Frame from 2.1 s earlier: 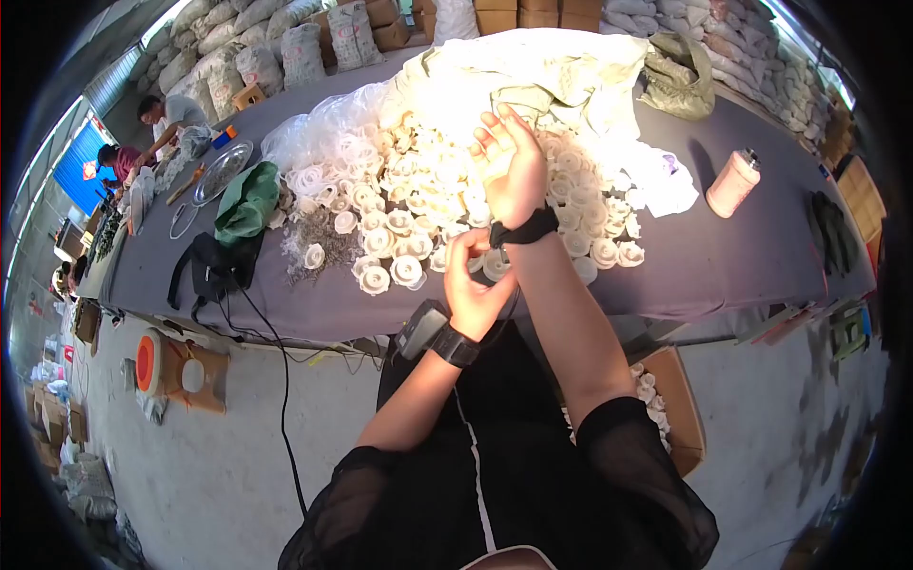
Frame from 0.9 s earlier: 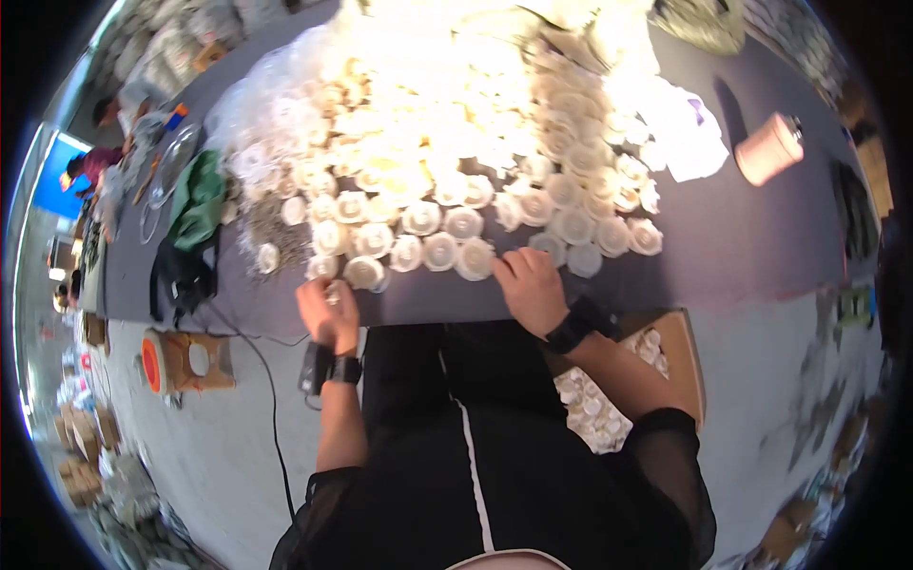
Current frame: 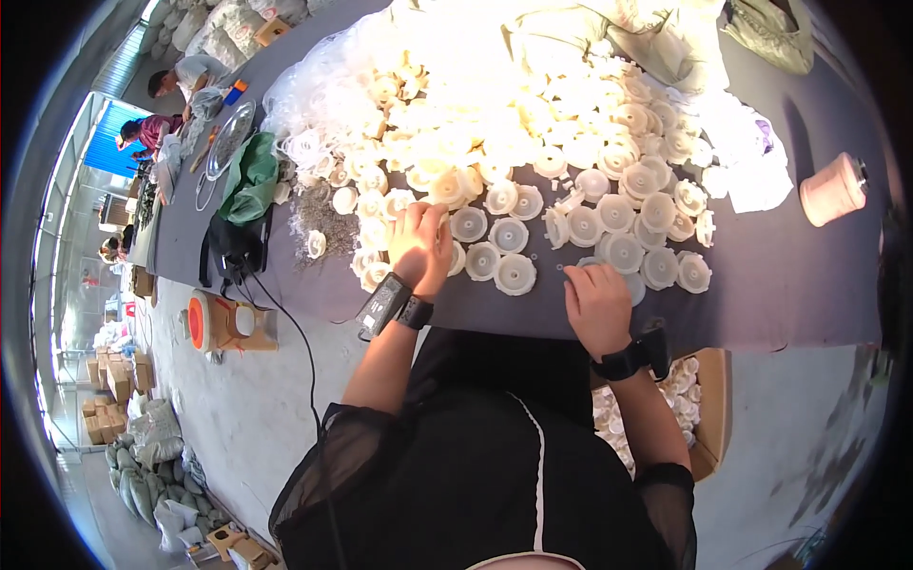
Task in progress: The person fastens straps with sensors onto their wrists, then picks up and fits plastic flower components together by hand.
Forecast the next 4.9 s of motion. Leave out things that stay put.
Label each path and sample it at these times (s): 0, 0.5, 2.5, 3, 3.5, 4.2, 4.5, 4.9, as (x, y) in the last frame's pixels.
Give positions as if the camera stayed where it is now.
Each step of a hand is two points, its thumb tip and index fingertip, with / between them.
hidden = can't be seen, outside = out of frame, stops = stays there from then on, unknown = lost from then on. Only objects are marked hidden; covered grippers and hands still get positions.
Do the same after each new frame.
left hand: (443, 225)/(444, 210) (448, 223)/(440, 201) (574, 320)/(523, 216) (579, 313)/(564, 217) (536, 284)/(526, 245) (503, 287)/(528, 264) (521, 356)/(537, 328) (548, 363)/(549, 324)
right hand: (570, 283)/(570, 272) (435, 329)/(440, 294) (516, 216)/(521, 216) (544, 223)/(545, 215) (538, 147)/(537, 137) (455, 342)/(468, 345) (514, 283)/(518, 281) (538, 276)/(550, 271)

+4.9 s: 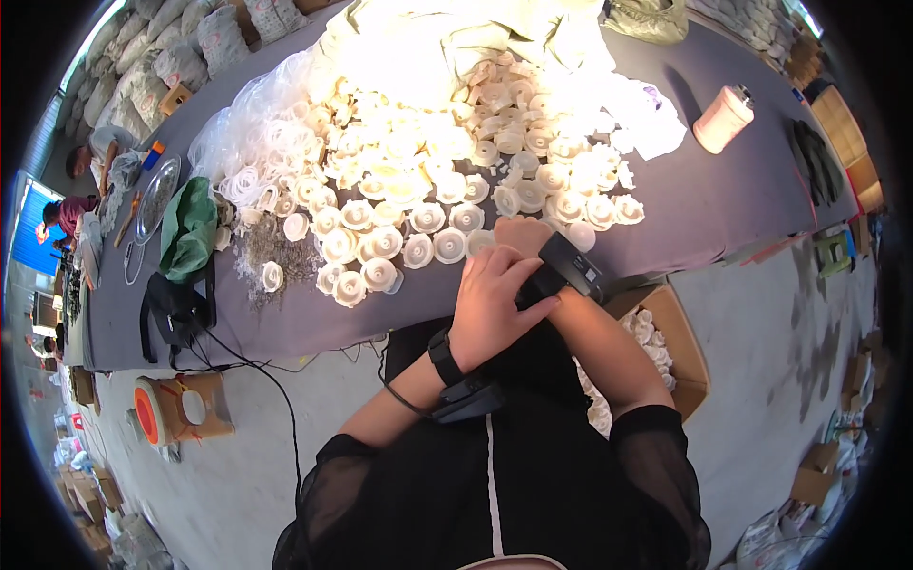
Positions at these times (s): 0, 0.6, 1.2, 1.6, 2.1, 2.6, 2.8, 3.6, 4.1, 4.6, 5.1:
left hand: (547, 301)/(538, 262) (529, 288)/(526, 270) (525, 273)/(528, 261) (530, 288)/(525, 248) (364, 176)/(371, 170) (357, 182)/(334, 180) (363, 182)/(320, 177) (419, 172)/(389, 145) (387, 170)/(368, 164) (378, 173)/(367, 164) (308, 150)/(334, 123)
right hand: (500, 248)/(509, 243) (506, 222)/(511, 215) (518, 149)/(506, 138) (505, 153)/(494, 146) (412, 269)/(406, 249) (400, 301)/(395, 261) (403, 302)/(411, 270) (408, 291)/(401, 253) (411, 291)/(404, 252) (412, 297)/(415, 266) (423, 308)/(422, 283)

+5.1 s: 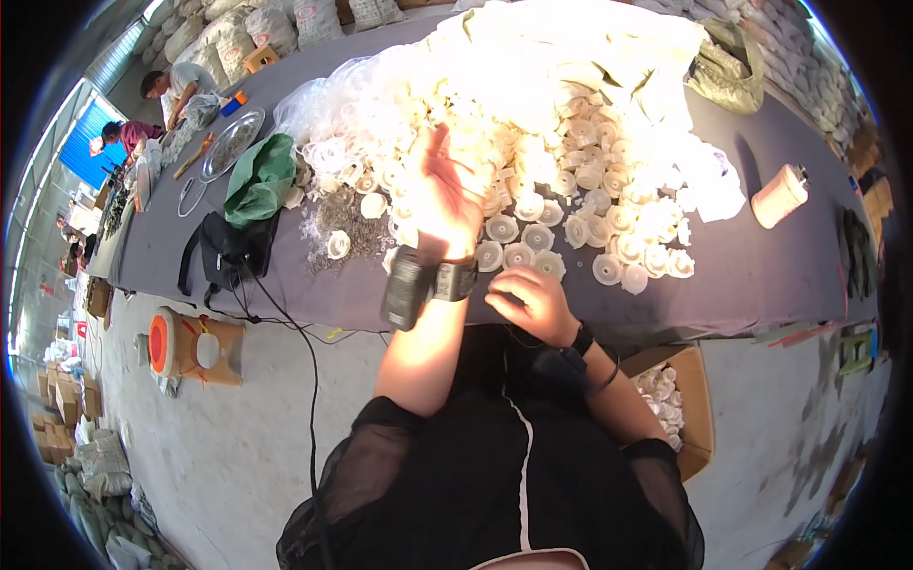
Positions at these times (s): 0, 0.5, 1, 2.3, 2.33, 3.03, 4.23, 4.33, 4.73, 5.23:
left hand: (425, 135)/(451, 118) (465, 151)/(434, 126) (445, 153)/(432, 140) (504, 193)/(488, 174) (508, 195)/(488, 174) (441, 170)/(447, 168) (436, 255)/(446, 256) (441, 262)/(450, 264) (507, 297)/(511, 285) (537, 280)/(547, 263)
right hand: (486, 307)/(492, 284) (509, 276)/(479, 257) (517, 259)/(484, 251) (462, 325)/(469, 270) (460, 327)/(465, 275) (486, 268)/(494, 229) (627, 244)/(621, 237) (636, 247)/(630, 240) (632, 275)/(625, 270) (615, 287)/(603, 281)

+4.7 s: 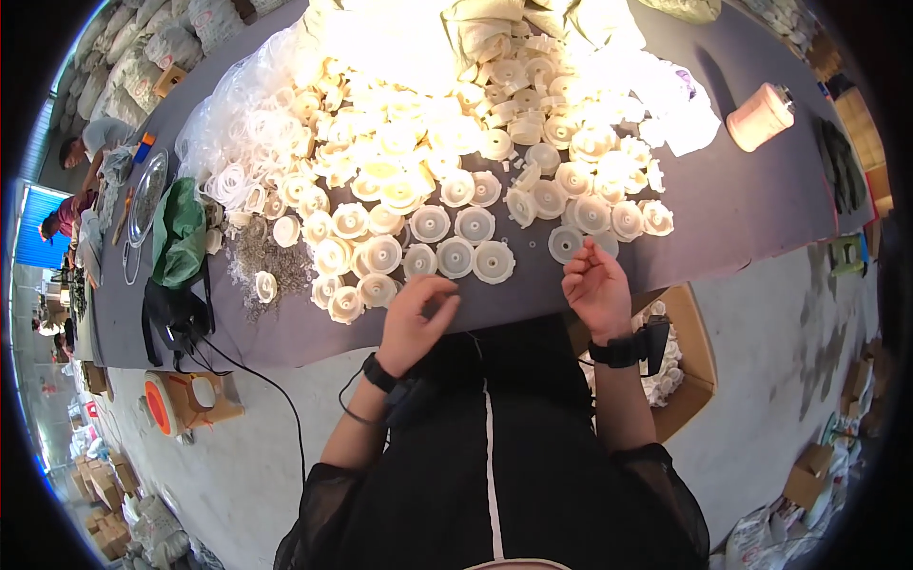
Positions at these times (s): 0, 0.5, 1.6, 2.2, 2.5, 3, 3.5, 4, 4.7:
small white plastic pin: hidden hidden hidden hidden hidden hidden (204, 246) (404, 267) (465, 234)
left hand: (453, 306)/(454, 291) (484, 276)/(491, 256) (255, 290)/(241, 291) (234, 269)/(222, 273) (233, 257)/(229, 252) (241, 233)/(240, 231) (209, 234)/(206, 238) (405, 275)/(401, 263) (382, 233)/(385, 223)
right hand: (599, 246)/(590, 241) (580, 262)/(565, 255) (538, 258)/(522, 255) (533, 251)/(517, 247) (541, 251)/(526, 247) (559, 258)/(546, 252) (541, 260)/(527, 256) (424, 262)/(410, 253) (467, 238)/(469, 226)

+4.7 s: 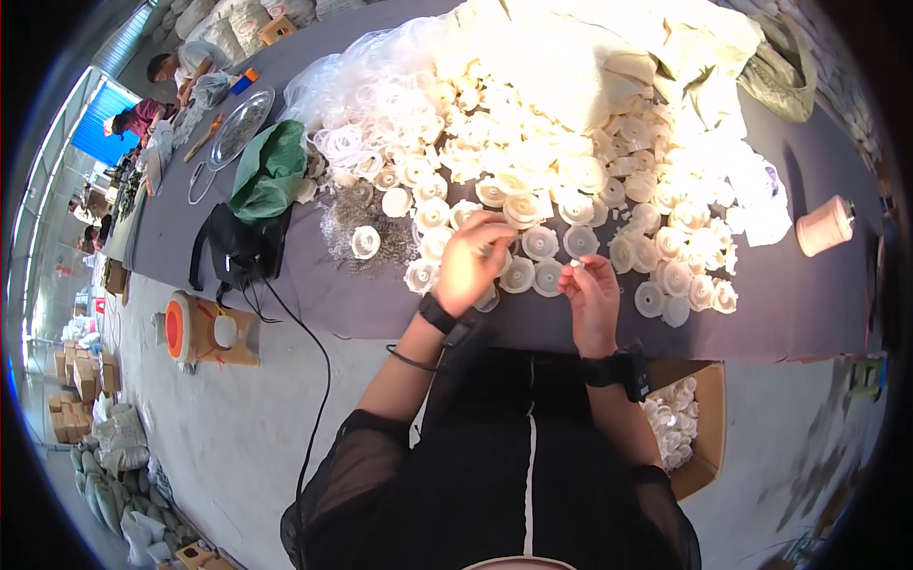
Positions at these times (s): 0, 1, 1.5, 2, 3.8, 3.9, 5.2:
white round plastic cap: hidden hidden hidden hidden (581, 295) (581, 297) (604, 303)
small white plastic pin: (576, 264) (547, 297) (540, 315) (538, 318) hidden hidden hidden
left hand: (505, 238)/(512, 231) (417, 285)/(416, 277) (519, 320)/(528, 304) (523, 321)/(534, 307) (573, 296)/(572, 284) (572, 297)/(571, 285) (398, 280)/(395, 277)
right hand: (577, 268)/(582, 258) (560, 295)/(551, 288) (548, 319)/(545, 311) (548, 320)/(543, 315) (585, 307)/(594, 292) (589, 305)/(603, 288) (609, 305)/(598, 299)

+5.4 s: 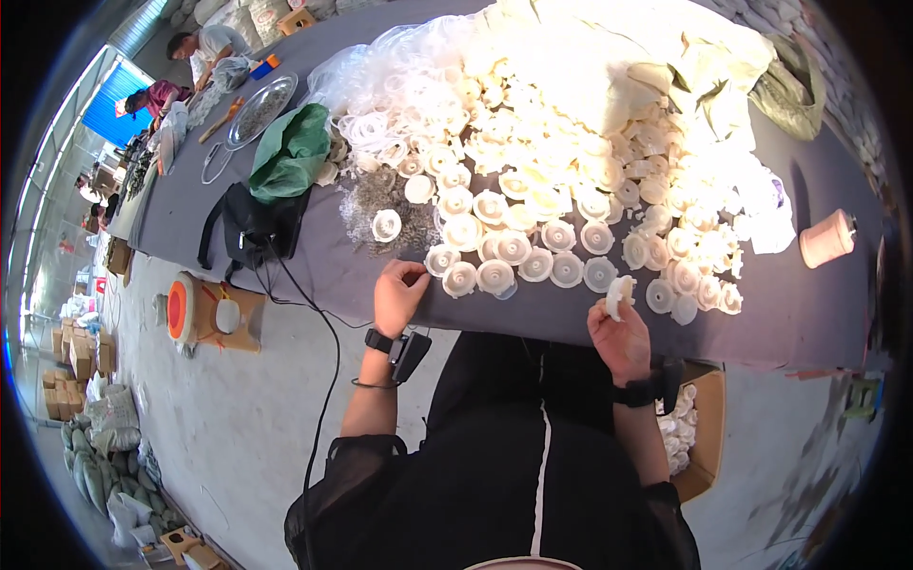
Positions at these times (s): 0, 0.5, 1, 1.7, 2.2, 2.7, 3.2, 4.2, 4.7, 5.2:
white round plastic cap: (619, 296) (637, 302) (663, 314) (690, 362) (691, 375) (659, 365) (603, 361) (600, 365) (599, 371) (593, 325)
tiny clear ring washer: (636, 288) (636, 288) (636, 288) hidden hidden (630, 306) (608, 341) hidden hidden hidden
left hand: (426, 275)/(423, 272) (452, 282)/(449, 278) (561, 292)/(562, 284) (631, 294)/(633, 292) (629, 306)/(633, 300) (619, 310)/(623, 303) (596, 340)/(603, 336) (583, 382)/(601, 350) (588, 391)/(599, 351) (577, 331)/(584, 311)
right hand: (623, 299)/(615, 291) (638, 307)/(634, 298) (666, 320)/(661, 311) (690, 345)/(686, 343) (686, 350)/(686, 357) (657, 360)/(662, 351) (615, 361)/(619, 350) (610, 366)/(617, 355) (607, 371)/(618, 362) (603, 334)/(612, 314)

